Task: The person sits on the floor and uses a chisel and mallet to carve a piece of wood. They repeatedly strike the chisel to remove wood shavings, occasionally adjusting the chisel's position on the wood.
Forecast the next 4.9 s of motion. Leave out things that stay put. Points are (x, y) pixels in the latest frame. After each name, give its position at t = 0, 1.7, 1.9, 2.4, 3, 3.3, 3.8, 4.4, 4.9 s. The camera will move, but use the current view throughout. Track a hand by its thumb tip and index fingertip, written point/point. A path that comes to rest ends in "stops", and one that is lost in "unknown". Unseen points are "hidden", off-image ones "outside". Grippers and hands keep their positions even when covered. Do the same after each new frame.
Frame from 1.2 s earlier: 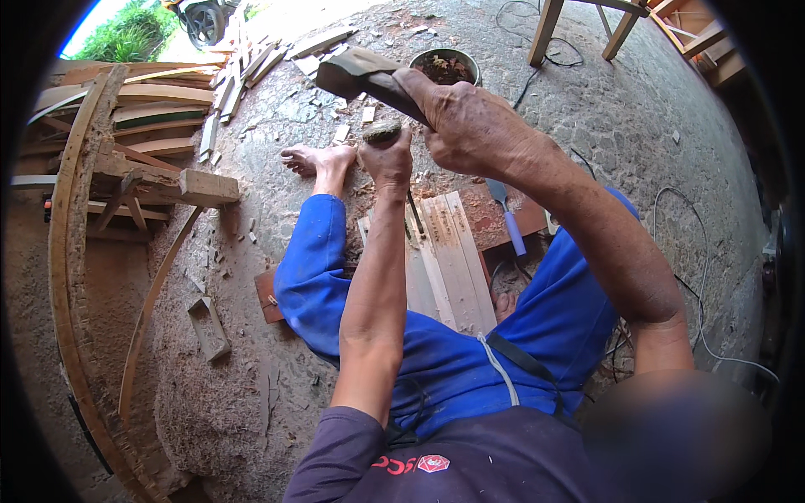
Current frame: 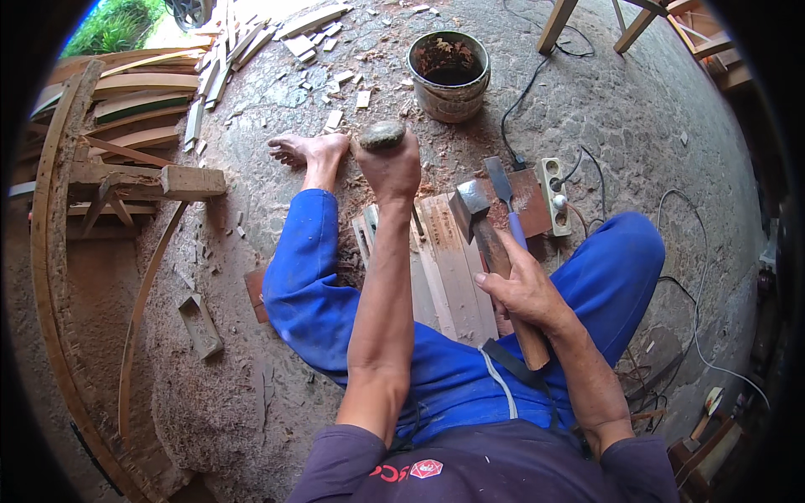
chisel with mushroomed wooden handle: (382, 138) (363, 137) (386, 164) (363, 166) (381, 162) (384, 163) (370, 165) (390, 170) (384, 172)
wooden-handled hatchet used as mallet: (488, 245) (486, 260) (483, 257) (484, 251) (483, 251) (484, 251) (484, 252) (508, 224) (430, 211)
left hand: (405, 129)/(402, 132) (407, 128)/(398, 135) (424, 155)/(407, 158) (408, 146)/(380, 148) (424, 146)/(402, 153) (424, 144)/(405, 157) (411, 152)/(395, 160) (430, 162)/(410, 164) (427, 177)/(417, 164)
right hand: (481, 279)/(490, 233) (474, 286)/(479, 256) (471, 284)/(477, 252) (474, 279)/(477, 248) (474, 279)/(476, 247) (474, 278)/(477, 246) (473, 278)/(476, 247) (496, 266)/(500, 199) (481, 243)/(444, 187)

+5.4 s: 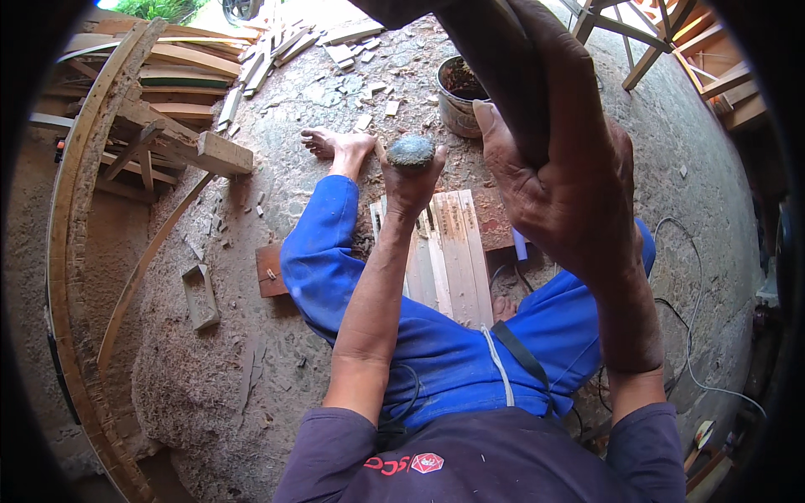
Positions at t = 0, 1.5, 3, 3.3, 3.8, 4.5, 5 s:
chisel with mushroomed wooden handle: (410, 155) hidden (442, 219) (414, 135) (413, 123) (414, 166) (413, 147)
wooden-handled hatchet used as mallet: (484, 44) (447, 175) (472, 206) outside (439, 95) (501, 240) (481, 249)
left hand: (444, 150)/(424, 138) (461, 162)/(443, 143) (472, 203)/(453, 178) (440, 126)/(434, 128) (438, 121)/(436, 122) (435, 138)/(429, 143) (450, 141)/(439, 151)
right hand: (487, 137)/(484, 32) (488, 206)/(464, 157) (508, 245)/(484, 188) (476, 70)/outside (471, 139)/(452, 84) (490, 263)/(500, 230) (470, 272)/(473, 241)

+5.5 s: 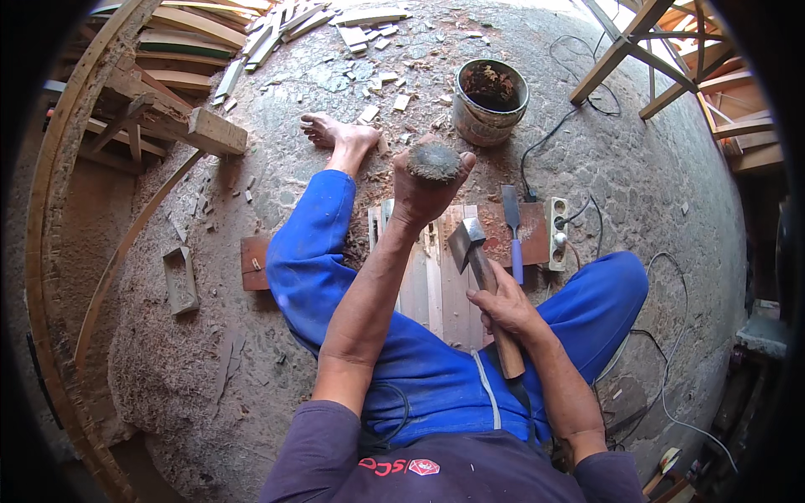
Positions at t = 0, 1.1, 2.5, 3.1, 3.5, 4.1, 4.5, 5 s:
chisel with mushroomed wooden handle: (433, 165) (415, 145) hidden hidden (425, 165) (419, 170) (425, 173) (432, 176)
wooden-handled hatchet used as mallet: (483, 273) (485, 270) (463, 198) (465, 209) (699, 124) (647, 89) (471, 249) (535, 93)
left hand: (473, 153)/(448, 158) (456, 138)/(443, 147) (457, 165)/(454, 155) (467, 183)/(458, 163) (462, 167)/(445, 162) (455, 169)/(440, 168) (470, 216)/(454, 188) (468, 177)/(455, 172)
right hand: (470, 294)/(477, 260) (470, 291)/(477, 260) (496, 238)/(484, 179) (505, 245)/(487, 187) unknown

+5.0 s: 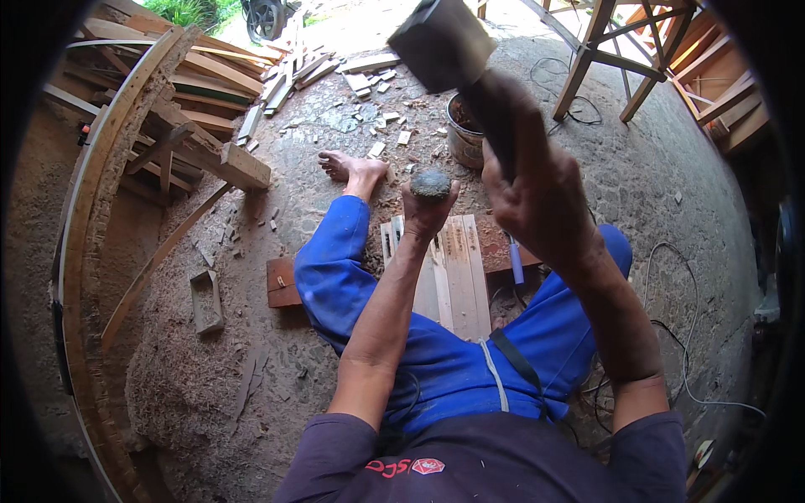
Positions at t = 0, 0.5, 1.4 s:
wooden-handled hatchet used as mallet: (481, 98) (534, 51) (473, 201)
left hand: (459, 184)/(449, 183) (450, 170)/(440, 173) (455, 184)/(445, 173)
right hand: (493, 176)/(486, 116) (508, 125)/(517, 34) (494, 234)/(482, 185)

